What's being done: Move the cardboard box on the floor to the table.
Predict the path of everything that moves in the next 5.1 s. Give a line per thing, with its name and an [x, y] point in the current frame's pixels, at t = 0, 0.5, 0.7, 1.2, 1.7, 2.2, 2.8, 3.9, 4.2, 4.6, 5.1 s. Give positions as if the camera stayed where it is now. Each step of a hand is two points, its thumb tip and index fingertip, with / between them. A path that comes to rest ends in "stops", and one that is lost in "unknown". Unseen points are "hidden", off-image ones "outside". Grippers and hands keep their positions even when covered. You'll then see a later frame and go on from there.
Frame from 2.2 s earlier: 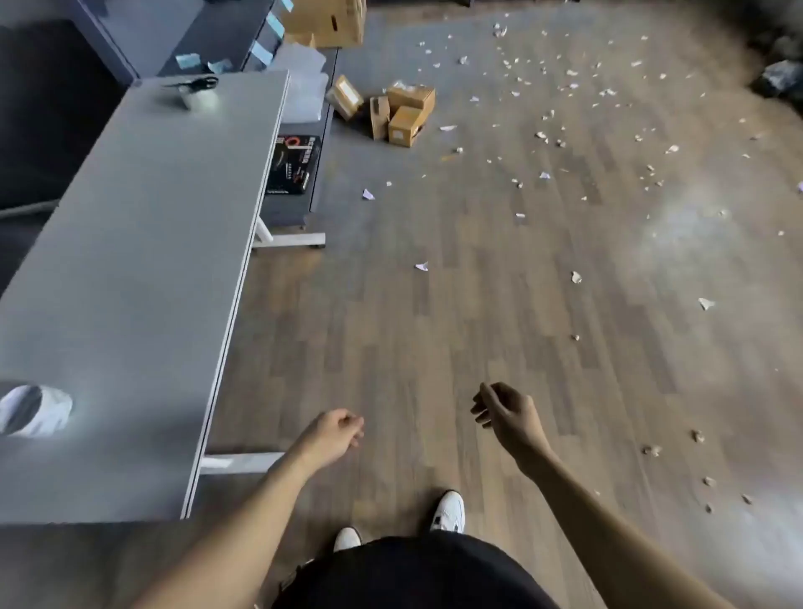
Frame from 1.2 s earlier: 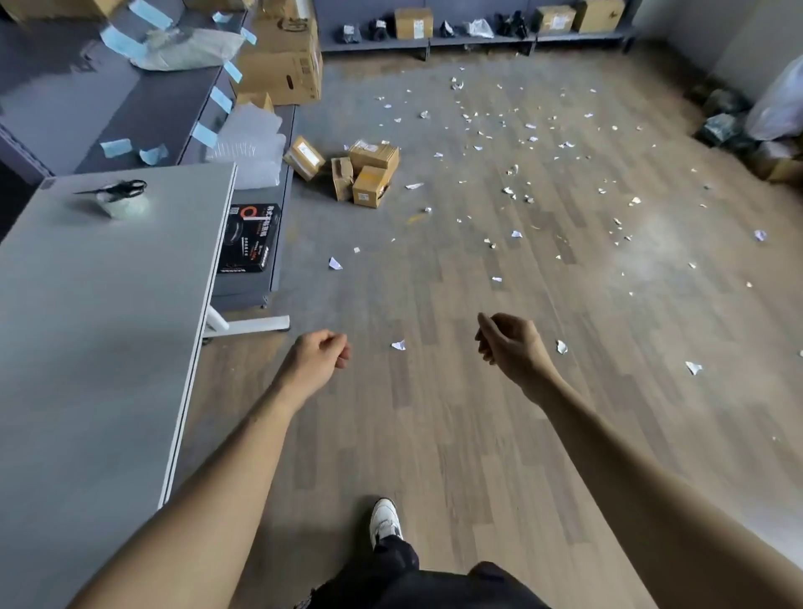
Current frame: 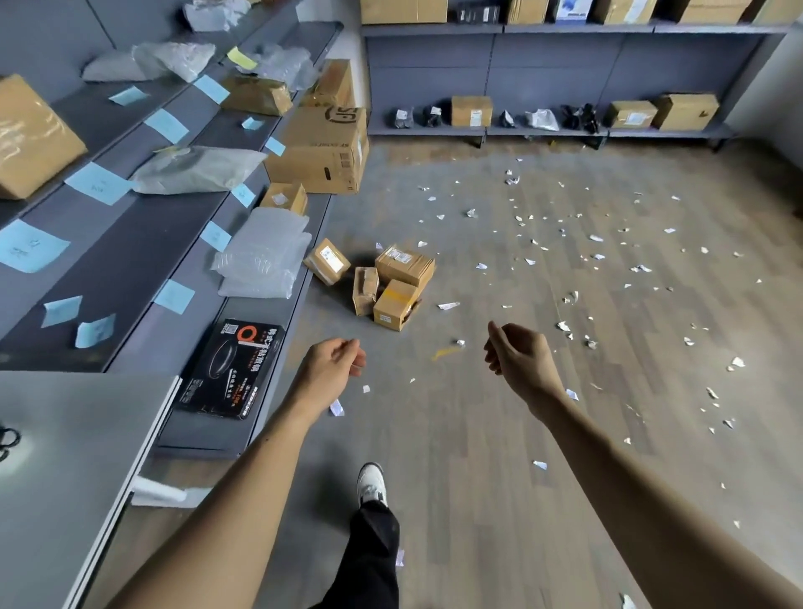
left hand: [351, 345]/[362, 361] [366, 229]/[372, 241] [384, 214]/[388, 226] [425, 159]/[430, 170] [447, 137]/[451, 146] [448, 104]/[451, 108] [427, 97]/[430, 105] [354, 193]/[357, 199] [371, 229]/[371, 231] [394, 282]/[387, 283] [403, 302]/[387, 289]
right hand: [492, 325]/[489, 357] [462, 219]/[458, 243] [472, 205]/[466, 225] [500, 151]/[495, 169] [509, 129]/[504, 140] [500, 97]/[498, 108] [467, 94]/[470, 100] [407, 178]/[404, 184] [409, 222]/[407, 228] [405, 280]/[407, 280] [400, 293]/[405, 301]

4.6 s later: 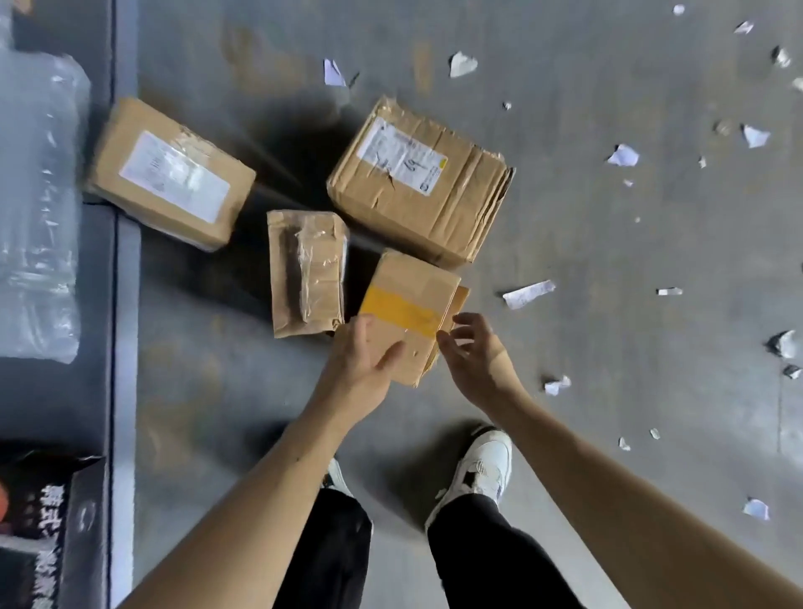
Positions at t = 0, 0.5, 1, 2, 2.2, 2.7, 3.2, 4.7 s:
small cardboard box with yellow tape: [409, 314] [407, 312] [433, 330] [439, 341] [439, 340] [456, 327] [459, 321] [459, 321]
narrow cardboard box with clear tape: [307, 272] [307, 272] [307, 272] [307, 272] [307, 272] [307, 272] [305, 269] [345, 296]
left hand: [403, 347]/[376, 323] [424, 339]/[376, 286] [414, 338]/[427, 341] [407, 347]/[403, 325] [408, 346]/[401, 324] [387, 323]/[391, 300] [295, 294]/[264, 258] [338, 327]/[301, 280]
right hand: [440, 332]/[448, 323] [416, 315]/[425, 312] [408, 347]/[398, 351] [476, 349]/[475, 370] [474, 349]/[470, 367] [451, 332]/[463, 304] [298, 287]/[335, 261] [370, 295]/[373, 306]

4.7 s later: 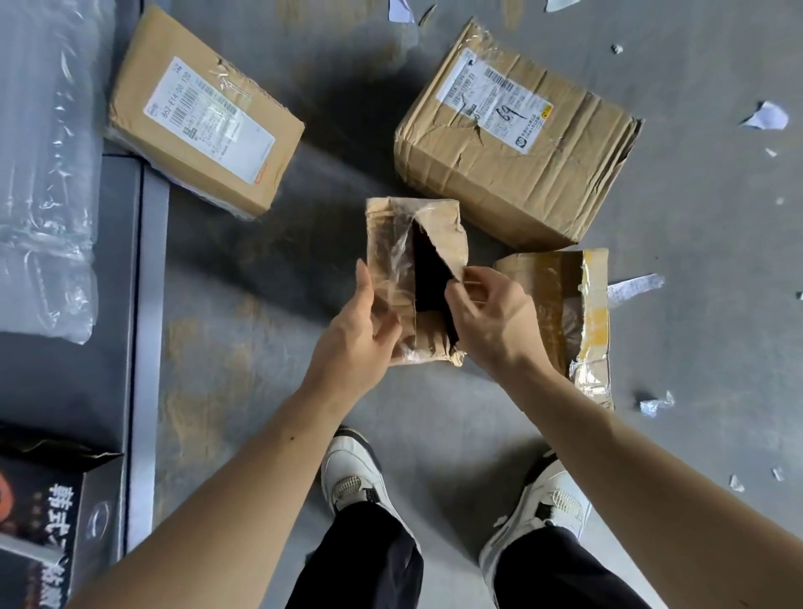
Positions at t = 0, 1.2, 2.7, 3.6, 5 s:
narrow cardboard box with clear tape: [415, 279] [429, 303] stops
small cardboard box with white label: [207, 116] [207, 116] [248, 221] [302, 225] [316, 248]
left hand: [405, 318]/[360, 255] [166, 161]/[100, 127] [234, 210]/[161, 172] [262, 236]/[270, 209] [448, 139]/[432, 132]
right hand: [451, 278]/[452, 293] [242, 216]/[282, 165] [295, 209]/[281, 225] [293, 240]/[332, 196] [553, 170]/[579, 175]

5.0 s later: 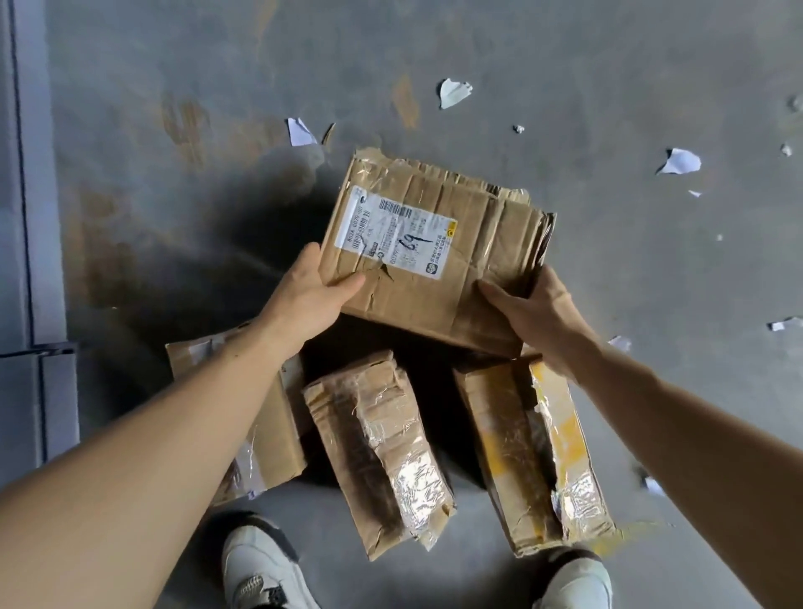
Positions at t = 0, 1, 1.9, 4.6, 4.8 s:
larger creased cardboard box marked 69: [437, 254] [405, 249] [394, 286] hidden hidden
left hand: [362, 270]/[345, 263] [307, 203]/[307, 219] [320, 293]/[283, 293] unknown
right hand: [479, 278]/[509, 268] [491, 327]/[499, 292] [522, 209]/[530, 192] unknown

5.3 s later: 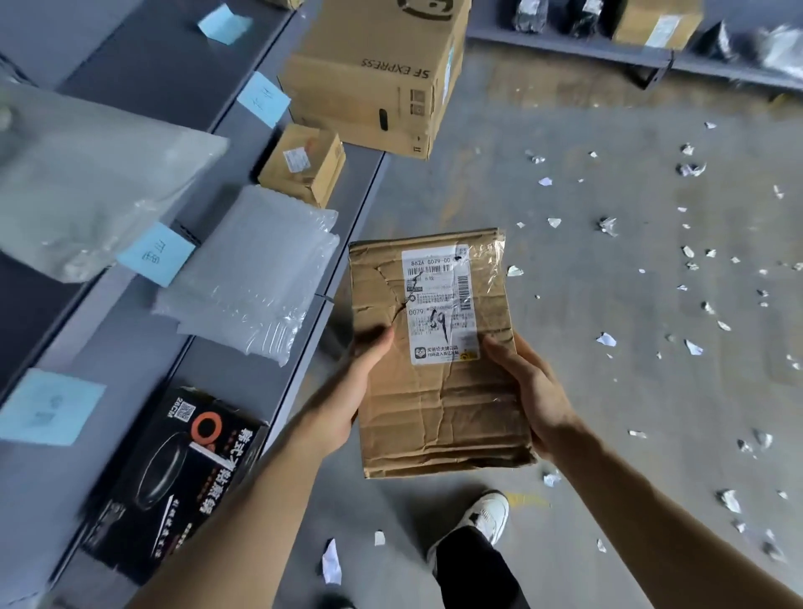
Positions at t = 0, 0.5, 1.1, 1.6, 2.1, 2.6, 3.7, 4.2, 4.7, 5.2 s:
larger creased cardboard box marked 69: [439, 352] [360, 564] outside hidden hidden hidden hidden hidden hidden hidden
left hand: [392, 327]/[384, 317] outside/[225, 556] unknown
right hand: [489, 339]/[472, 322] outside/[383, 604] unknown

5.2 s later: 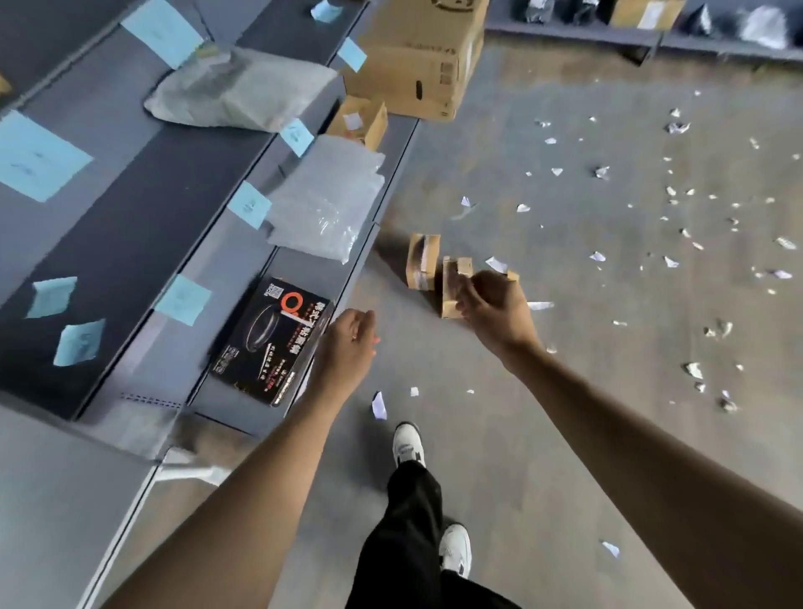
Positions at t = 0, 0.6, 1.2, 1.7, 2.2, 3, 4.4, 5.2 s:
small cardboard box with yellow tape: [509, 284] [509, 284] [509, 284] [500, 296] [501, 297] [509, 221] [354, 172] outside
narrow cardboard box with clear tape: [455, 286] [455, 286] [455, 286] [456, 277] [455, 278] [446, 217] [212, 257] outside
left hand: [374, 312]/[375, 332] [465, 253]/[459, 254] [475, 284]/[459, 277] [478, 290]/[458, 266] [474, 294]/[457, 268] [460, 229]/[445, 193] [246, 262]/[122, 201] outside
right hand: [460, 274]/[463, 303] [521, 249]/[522, 249] [491, 292]/[511, 286] [479, 306]/[514, 286] [483, 307]/[514, 288] [494, 231]/[528, 204] [332, 190]/[373, 92] outside

